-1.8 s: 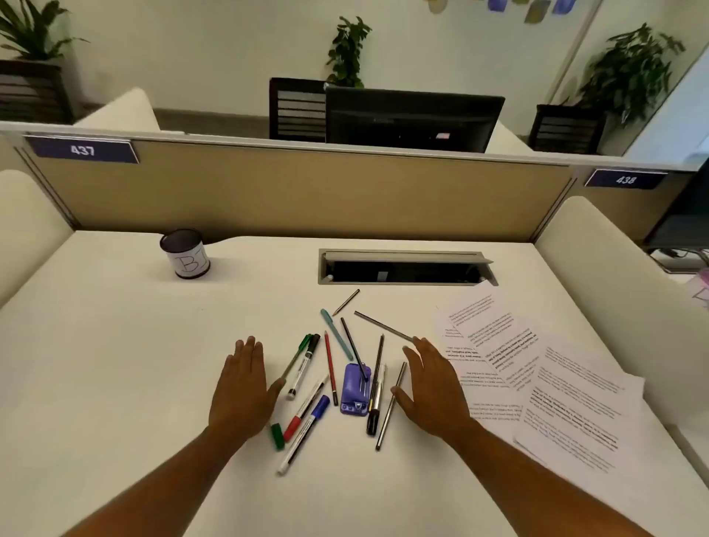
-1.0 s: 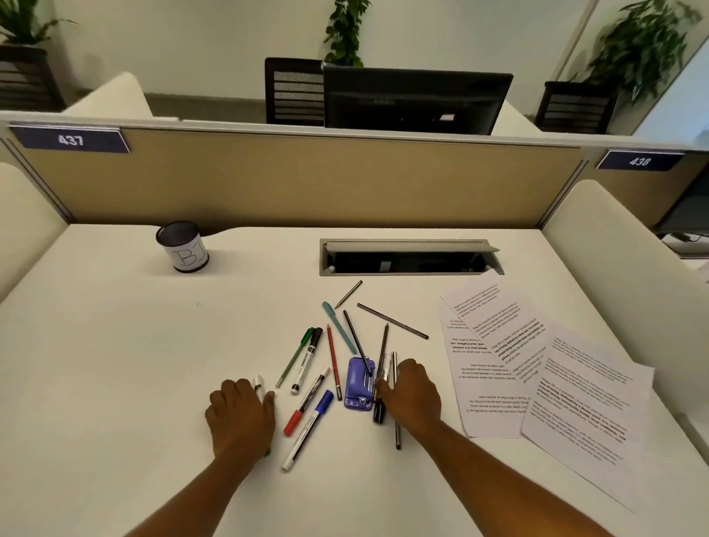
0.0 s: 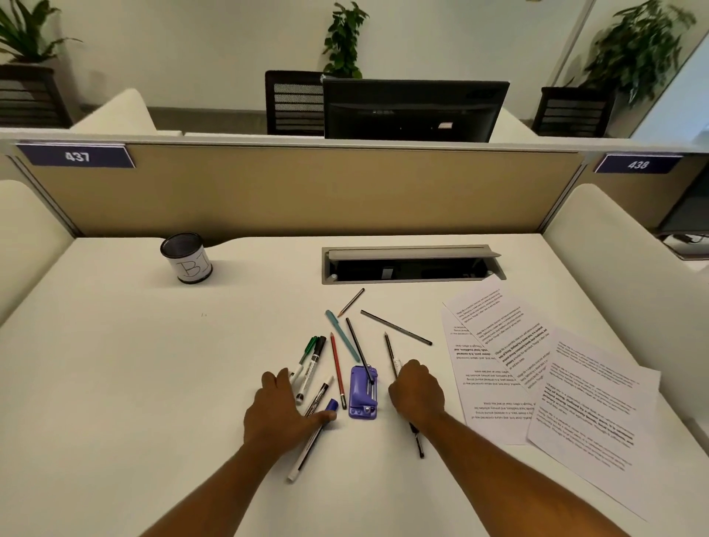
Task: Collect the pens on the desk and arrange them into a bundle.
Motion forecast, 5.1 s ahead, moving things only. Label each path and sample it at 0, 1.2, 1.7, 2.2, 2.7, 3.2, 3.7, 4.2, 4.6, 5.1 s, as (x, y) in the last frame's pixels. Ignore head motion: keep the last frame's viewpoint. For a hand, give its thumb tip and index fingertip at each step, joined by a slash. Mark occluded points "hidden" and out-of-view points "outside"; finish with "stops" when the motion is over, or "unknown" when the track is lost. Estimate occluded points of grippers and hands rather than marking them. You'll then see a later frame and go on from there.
bunch of pens and markers: (316, 399) (299, 388) (296, 381) (288, 378) (292, 373) (287, 372) (319, 370) (338, 383) (349, 400) (344, 405)
red pencil: (338, 371) (338, 371) (338, 371) (338, 371) (338, 371) (328, 357) (339, 366) (348, 382) (356, 398) (367, 420)
left hand: (335, 411)/(286, 372) (301, 400)/(285, 400) (296, 394)/(282, 395) (298, 380)/(286, 386) (296, 378)/(285, 387) (293, 373)/(284, 385) (311, 370)/(309, 383) (337, 386)/(334, 400) (341, 399)/(342, 415) (322, 382)/(326, 398)
right hand: (401, 383)/(404, 377) (401, 386)/(403, 377) (406, 379)/(414, 374) (366, 330)/(374, 338) (324, 353)/(350, 345) (326, 337)/(339, 345) (329, 343)/(330, 348) (324, 347)/(340, 363) (358, 348)/(346, 379) (345, 375)/(346, 395)

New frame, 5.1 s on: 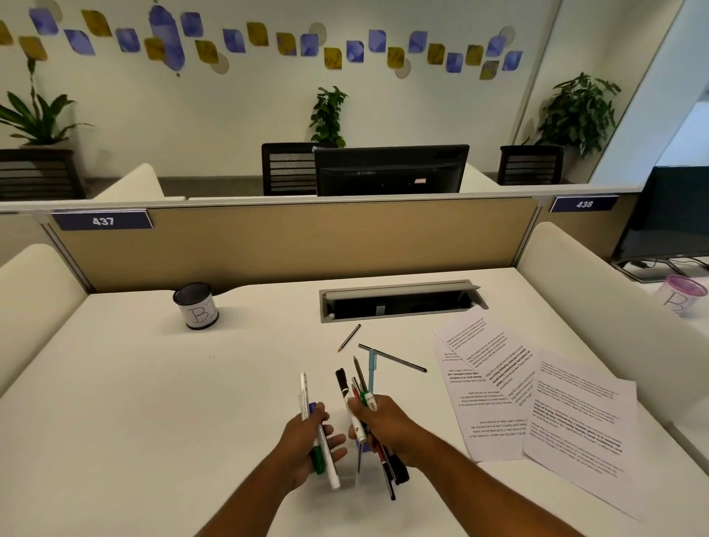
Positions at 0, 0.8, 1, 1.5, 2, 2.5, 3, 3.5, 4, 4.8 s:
bunch of pens and markers: (349, 426) (350, 421) (353, 418) (359, 424) (357, 422) (365, 423) (379, 416) (385, 402) (386, 425) (392, 430)
red pencil: (371, 432) (366, 424) (362, 420) (362, 422) (362, 424) hidden hidden hidden hidden hidden
left hand: (327, 408)/(332, 423) (341, 408)/(343, 406) (351, 405)/(353, 394) (358, 425)/(363, 411) (357, 397)/(356, 397) (366, 412)/(366, 404) (381, 446)/(372, 395) (403, 446)/(389, 403) (380, 447)/(391, 425) (399, 450)/(388, 413)
right hand: (348, 397)/(350, 416) (345, 387)/(350, 403) (345, 380)/(344, 396) (357, 384)/(351, 401) (351, 383)/(348, 388) (339, 397)/(349, 398) (365, 393)/(374, 388) (362, 397)/(371, 379) (357, 433)/(368, 409) (366, 434)/(373, 421)

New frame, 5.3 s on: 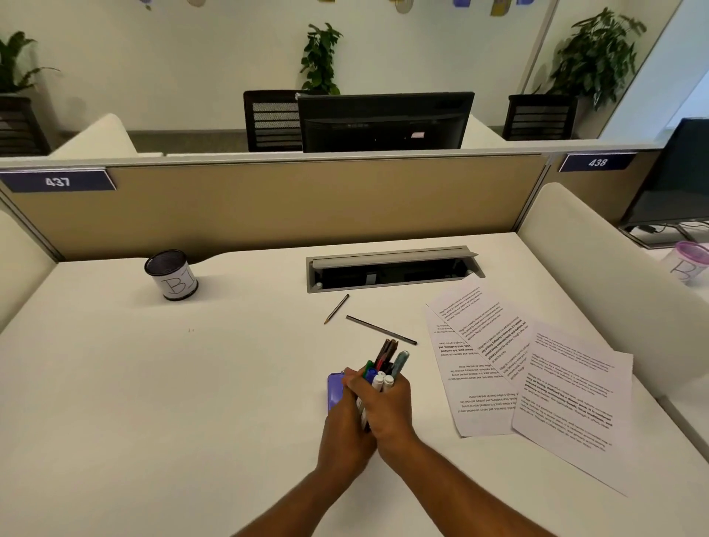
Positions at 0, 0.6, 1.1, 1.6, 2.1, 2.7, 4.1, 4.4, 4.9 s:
bunch of pens and markers: (377, 382) (346, 359) (292, 365) (287, 363) (283, 359) (279, 370) (222, 447) (220, 443) (233, 463)
red pencil: hidden hidden outside outside outside outside outside outside (321, 510)
long dark pencil: (381, 330) (381, 330) (381, 330) (373, 333) (347, 308) (335, 310) (253, 449) (249, 454) (256, 473)
left hand: (377, 416)/(373, 388) (360, 379)/(353, 367) (313, 390)/(302, 391) (310, 385)/(298, 389) (305, 379)/(296, 381) (305, 384)/(294, 386) (251, 452)/(251, 453) (246, 453)/(246, 452) (257, 477)/(254, 475)
right hand: (348, 374)/(363, 368) (317, 359)/(329, 356) (370, 339)/(375, 329) (383, 341)/(386, 337) (331, 302)/(346, 316) (328, 323)/(326, 331) (248, 468)/(252, 463) (259, 521)/(304, 511) (296, 477)/(307, 491)

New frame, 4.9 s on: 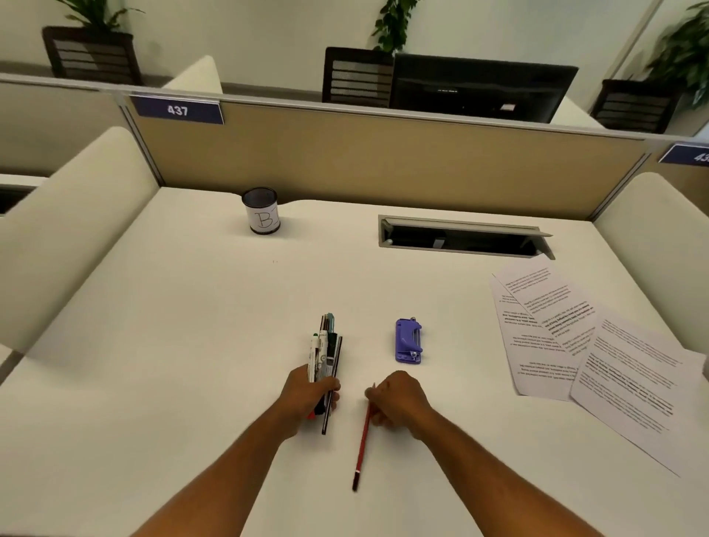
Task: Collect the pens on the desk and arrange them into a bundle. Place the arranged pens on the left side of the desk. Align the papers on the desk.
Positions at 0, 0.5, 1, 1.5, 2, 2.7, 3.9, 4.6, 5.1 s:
bunch of pens and markers: (325, 367) (339, 371) (306, 351) (264, 295) (254, 270) (252, 269) (248, 264) stops
red pencil: (364, 438) (344, 386) (323, 365) (293, 307) (284, 276) (282, 274) (272, 268) stops
printed paper sheets: (585, 349) (585, 349) (585, 349) (585, 349) (585, 349) (585, 349) (585, 349) (585, 349) (560, 352)
left hand: (338, 385)/(333, 384) (359, 377)/(359, 369) (319, 357)/(320, 353) (255, 298)/(269, 291) (223, 261)/(233, 262) (224, 265)/(219, 259) (293, 305)/(287, 284) (453, 338)/(439, 307) (504, 359)/(489, 323)
right hand: (369, 393)/(375, 407) (356, 337)/(354, 344) (291, 335)/(295, 340) (246, 285)/(252, 279) (255, 257)/(255, 256) (261, 265)/(256, 255) (315, 303)/(333, 288) (494, 342)/(498, 327) (564, 363)/(584, 349)

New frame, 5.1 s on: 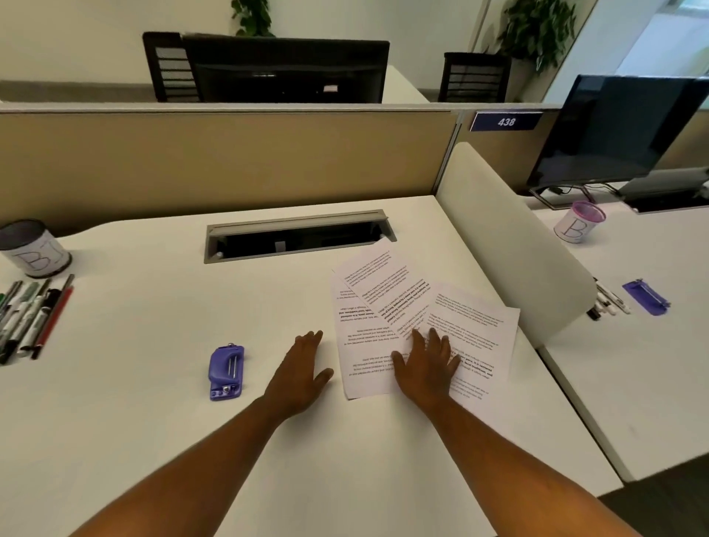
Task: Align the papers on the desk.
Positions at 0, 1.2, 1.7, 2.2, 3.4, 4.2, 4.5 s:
printed paper sheets: (421, 330) (364, 339) (357, 335) (354, 336) (371, 346) (350, 358) (350, 359)
left hand: (330, 367)/(315, 330) (325, 364)/(335, 337) (325, 366)/(333, 338) (325, 367)/(317, 326) (310, 362)/(296, 335) (305, 385)/(290, 344) (302, 388)/(289, 347)
right hand: (395, 353)/(416, 332) (385, 324)/(398, 305) (360, 312)/(379, 287) (361, 310)/(401, 292) (400, 351)/(415, 334) (368, 355)/(378, 344) (360, 356)/(375, 342)

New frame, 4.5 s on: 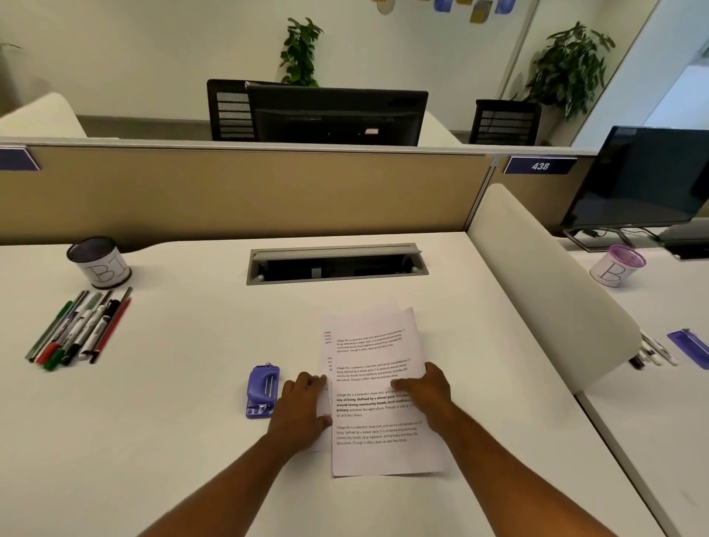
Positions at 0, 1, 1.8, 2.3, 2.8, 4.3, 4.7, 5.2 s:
printed paper sheets: (377, 390) (388, 375) (412, 388) (402, 393) (393, 391) (379, 355) (386, 312) (381, 333)
left hand: (333, 414)/(323, 372) (313, 373)/(313, 367) (343, 383)/(334, 374) (343, 398)/(339, 372) (342, 397)/(317, 366) (336, 343)/(329, 335) (348, 295)/(341, 283) (345, 311)/(342, 302)
right hand: (392, 386)/(407, 373) (435, 369)/(441, 364) (451, 365)/(455, 362) (436, 373)/(438, 366) (412, 372)/(421, 363) (408, 349)/(415, 344) (410, 312)/(426, 300) (403, 324)/(413, 315)

